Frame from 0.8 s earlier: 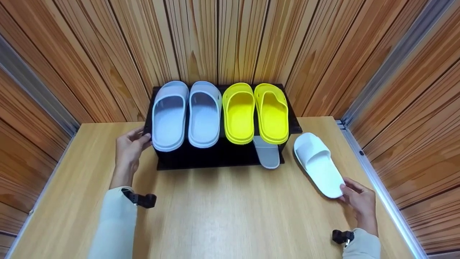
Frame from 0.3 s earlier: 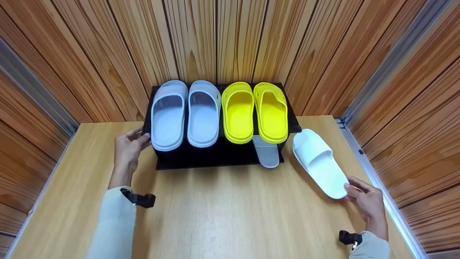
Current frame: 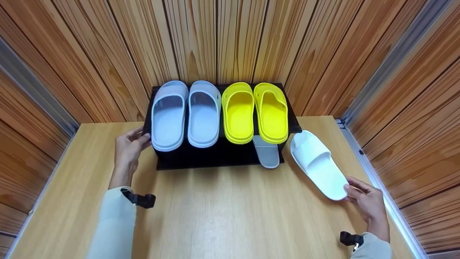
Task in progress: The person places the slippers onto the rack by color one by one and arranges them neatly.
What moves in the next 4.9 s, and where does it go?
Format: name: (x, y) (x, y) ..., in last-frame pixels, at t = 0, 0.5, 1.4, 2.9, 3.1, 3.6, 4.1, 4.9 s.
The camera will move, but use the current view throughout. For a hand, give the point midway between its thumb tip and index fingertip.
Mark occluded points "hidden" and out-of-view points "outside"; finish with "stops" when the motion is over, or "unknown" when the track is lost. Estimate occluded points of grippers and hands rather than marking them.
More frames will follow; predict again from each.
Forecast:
white slide slipper: (320, 165) (313, 167) (299, 165) (273, 159) (269, 157) (264, 155) (251, 153) (245, 151)
right hand: (346, 181) (341, 183) (326, 181) (296, 172) (290, 172) (282, 169) (270, 170) (260, 163)

